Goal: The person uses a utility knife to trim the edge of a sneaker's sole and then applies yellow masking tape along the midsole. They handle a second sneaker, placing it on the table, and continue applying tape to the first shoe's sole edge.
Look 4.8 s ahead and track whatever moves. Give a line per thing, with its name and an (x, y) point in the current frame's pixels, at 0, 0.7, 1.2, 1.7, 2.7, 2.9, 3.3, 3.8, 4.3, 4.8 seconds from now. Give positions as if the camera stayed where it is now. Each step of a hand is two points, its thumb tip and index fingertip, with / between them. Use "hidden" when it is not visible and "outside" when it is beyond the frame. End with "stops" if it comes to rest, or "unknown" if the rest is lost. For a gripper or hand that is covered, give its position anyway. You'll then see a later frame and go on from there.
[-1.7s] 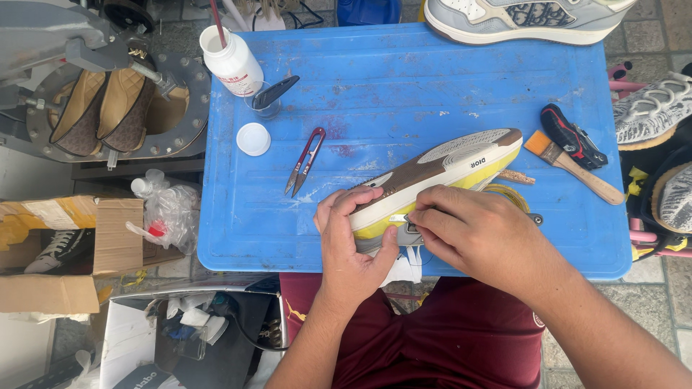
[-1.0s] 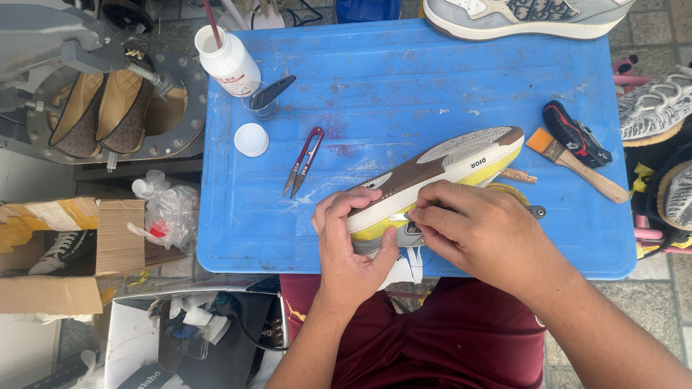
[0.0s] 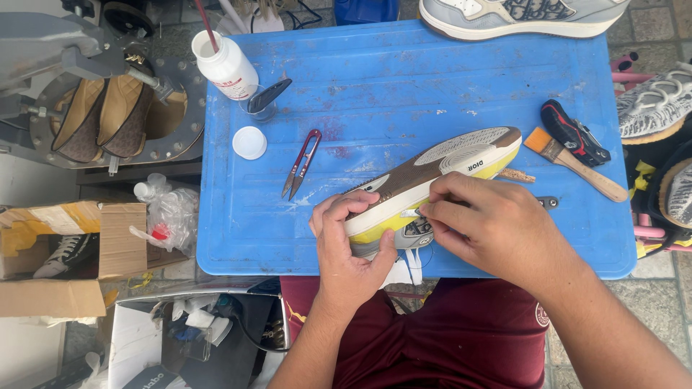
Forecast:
grey and white sneaker with yellow tape: (430, 183) (431, 181) (431, 182) (429, 182) (423, 187) (419, 189) (414, 188) (413, 184) (406, 172) (417, 176)
slim grey utility knife: (479, 207) (485, 203) (493, 202) (483, 208) (465, 234) (476, 224) (499, 199) (528, 167) (528, 148) (585, 173)
left hand: (390, 235)/(364, 206) (391, 235)/(365, 206) (389, 234)/(365, 205) (382, 222)/(367, 200) (383, 220)/(363, 187) (373, 219)/(360, 182) (368, 229)/(361, 179) (374, 244)/(351, 166) (358, 223)/(337, 155) (284, 162)/(338, 163)
right hand: (435, 229)/(428, 212) (440, 225)/(434, 211) (447, 220)/(442, 206) (439, 223)/(434, 207) (442, 239)/(417, 207) (442, 233)/(413, 199) (466, 214)/(449, 179) (485, 157)/(490, 122) (483, 136)/(496, 95) (520, 164)/(517, 113)

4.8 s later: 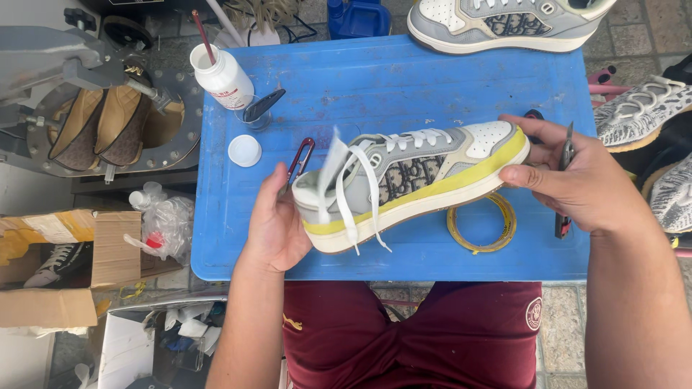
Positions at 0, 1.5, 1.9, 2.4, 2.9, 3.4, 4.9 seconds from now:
slim grey utility knife: (564, 178) (563, 201) (565, 224) (569, 232) (535, 202) (528, 184) (533, 192)
left hand: (281, 168)/(332, 169) (327, 243)/(332, 163) (299, 200)/(302, 148) (304, 206)/(297, 147) (330, 193)/(315, 161) (352, 199)/(316, 171) (372, 260)/(362, 213)
right hand: (504, 170)/(502, 123) (499, 202)/(512, 133) (493, 224)/(519, 148) (498, 228)/(521, 154) (485, 179)/(498, 139) (478, 160)/(495, 132) (479, 177)/(496, 133)

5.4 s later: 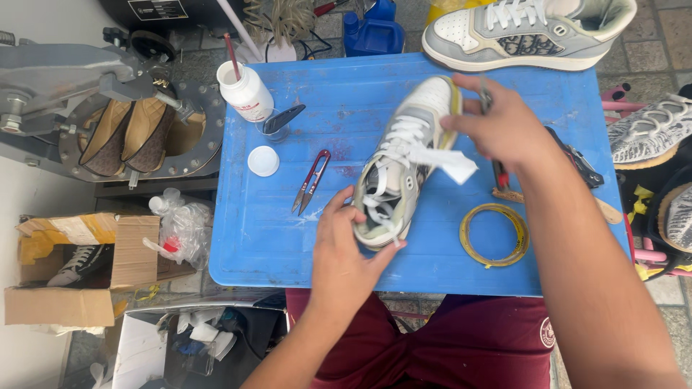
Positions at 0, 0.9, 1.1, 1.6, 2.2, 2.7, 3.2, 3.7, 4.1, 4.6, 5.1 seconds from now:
grey and white sneaker with yellow tape: (409, 160) (366, 122) stops
slim grey utility knife: (493, 135) (509, 181) (506, 206) (488, 220) (484, 242) (484, 242) (484, 242) (484, 242) (484, 242) (493, 228) (497, 223)
white plastic bottle: (245, 92) (246, 98) (234, 97) (292, 223) (364, 254) (372, 253) (371, 253) (373, 253) (299, 227) (228, 87) (244, 91)
thin red-handled paintbrush: (234, 57) (234, 67) (216, 62) (305, 268) (389, 287) (374, 278) (385, 290) (379, 274) (257, 131) (184, 46) (190, 44)
left hand: (402, 246)/(361, 218) (261, 108)/(194, 86) (252, 99)/(219, 82) (325, 238)/(270, 197) (388, 272)/(345, 230) (388, 274)/(355, 230) (392, 274)/(355, 230) (392, 272)/(356, 230) (327, 246)/(282, 202) (245, 90)/(209, 71) (259, 95)/(223, 72)
right hand: (447, 126)/(457, 81) (476, 194)/(492, 184) (489, 215)/(506, 196) (494, 229)/(492, 207) (404, 311)/(399, 286) (391, 302)/(384, 280) (395, 303)/(392, 285) (397, 296)/(394, 277) (409, 262)/(407, 198) (484, 263)/(498, 235) (479, 261)/(498, 239)

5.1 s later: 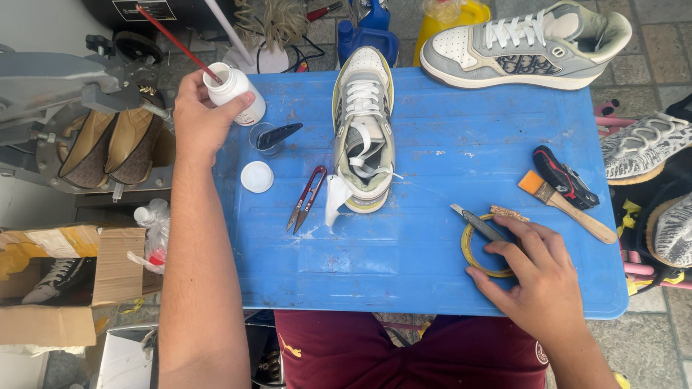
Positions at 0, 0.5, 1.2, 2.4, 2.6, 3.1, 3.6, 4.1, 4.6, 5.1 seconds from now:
grey and white sneaker without tape: (524, 52) (524, 52) (524, 52) (398, 257) (399, 272) (391, 285) (386, 279) (405, 266) (409, 272) (410, 276)
slim grey utility knife: (492, 234) (483, 173) (487, 135) (487, 135) (487, 135) (487, 135) (487, 135) (488, 135) (544, 108) (518, 163)
roll of yellow masking tape: (493, 245) (482, 189) (485, 144) (485, 144) (485, 144) (485, 144) (485, 144) (485, 144) (485, 144) (500, 145)
thin red-handled paintbrush: (180, 45) (183, 53) (189, 63) stops
left hand: (251, 99)/(214, 74) (243, 105)/(192, 73) (347, 216)/(346, 224) (396, 288)/(389, 213) (385, 307)/(405, 226) (391, 297)/(414, 248) (361, 219)/(334, 195) (422, 270)/(384, 221) (434, 268)/(410, 226) (420, 234)/(408, 215)
right hand: (472, 270)/(491, 249) (466, 214)/(485, 190) (544, 104)/(571, 64) (484, 338)/(477, 314) (467, 295)/(500, 233) (449, 260)/(442, 247) (473, 254)/(464, 236) (488, 148)/(492, 130) (540, 116)/(546, 98) (490, 171)/(497, 153)

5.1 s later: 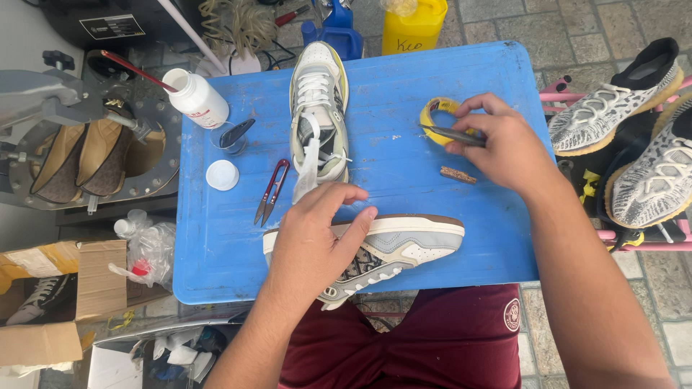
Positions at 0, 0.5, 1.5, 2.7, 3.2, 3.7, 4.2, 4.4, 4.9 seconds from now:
slim grey utility knife: (463, 136) (593, 295) (537, 261) (564, 294) (559, 293) (558, 293) (575, 304) (621, 284) (597, 240)
roll of yellow masking tape: (447, 121) (551, 246) (508, 229) (517, 227) stops
small scrap of yellow tape: hidden hidden hidden (487, 254) (485, 254) (485, 255) (484, 269) (475, 242) (403, 143)
left hand: (374, 213)/(362, 197) (516, 273)/(509, 250) (477, 253)/(469, 252) (482, 267)/(473, 263) (480, 266)/(471, 262) (480, 268)/(470, 264) (484, 283)/(475, 273) (467, 259)/(452, 254) (403, 149)/(395, 149)
right hand: (447, 150)/(451, 131) (536, 285)/(540, 263) (499, 260)/(506, 246) (527, 285)/(524, 267) (524, 284)/(519, 267) (521, 282)/(517, 268) (533, 296)/(528, 274) (565, 270)/(571, 246) (570, 239)/(573, 221)

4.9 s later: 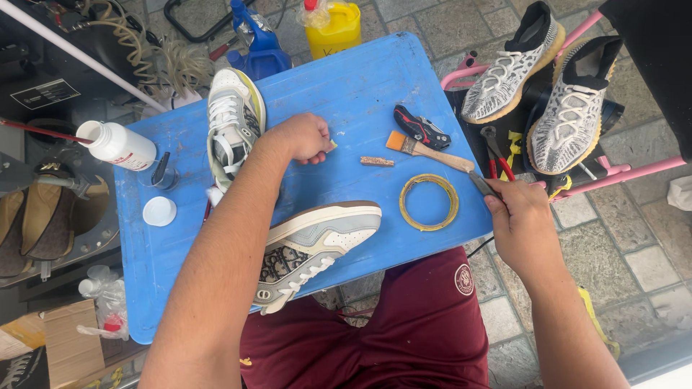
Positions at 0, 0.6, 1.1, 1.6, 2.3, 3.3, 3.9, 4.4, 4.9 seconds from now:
grey and white sneaker without tape: (297, 251) (297, 251) (297, 251) (287, 248) (290, 246) (290, 245) (293, 264) (282, 268) (282, 268)
slim grey utility knife: (489, 191) (461, 170) (447, 170) (449, 176) stops
roll of yellow masking tape: (428, 202) (428, 202) (428, 202) (426, 196) (401, 186) (407, 187) (363, 192) (341, 200) (341, 210)
left hand: (335, 149)/(329, 151) (318, 130)/(301, 142) (224, 241)/(218, 231) (275, 236)/(269, 219) (312, 218)/(307, 201) (330, 233)/(319, 205) (329, 242)/(318, 211) (334, 223)/(324, 204) (334, 232)/(323, 224)
right hand: (491, 199)/(490, 181) (469, 177)/(464, 159) (477, 179)/(466, 166) (451, 224)/(439, 209) (407, 213)/(410, 190) (415, 201)/(436, 171) (365, 230)/(376, 207) (354, 240)/(358, 218) (352, 257)/(354, 231)

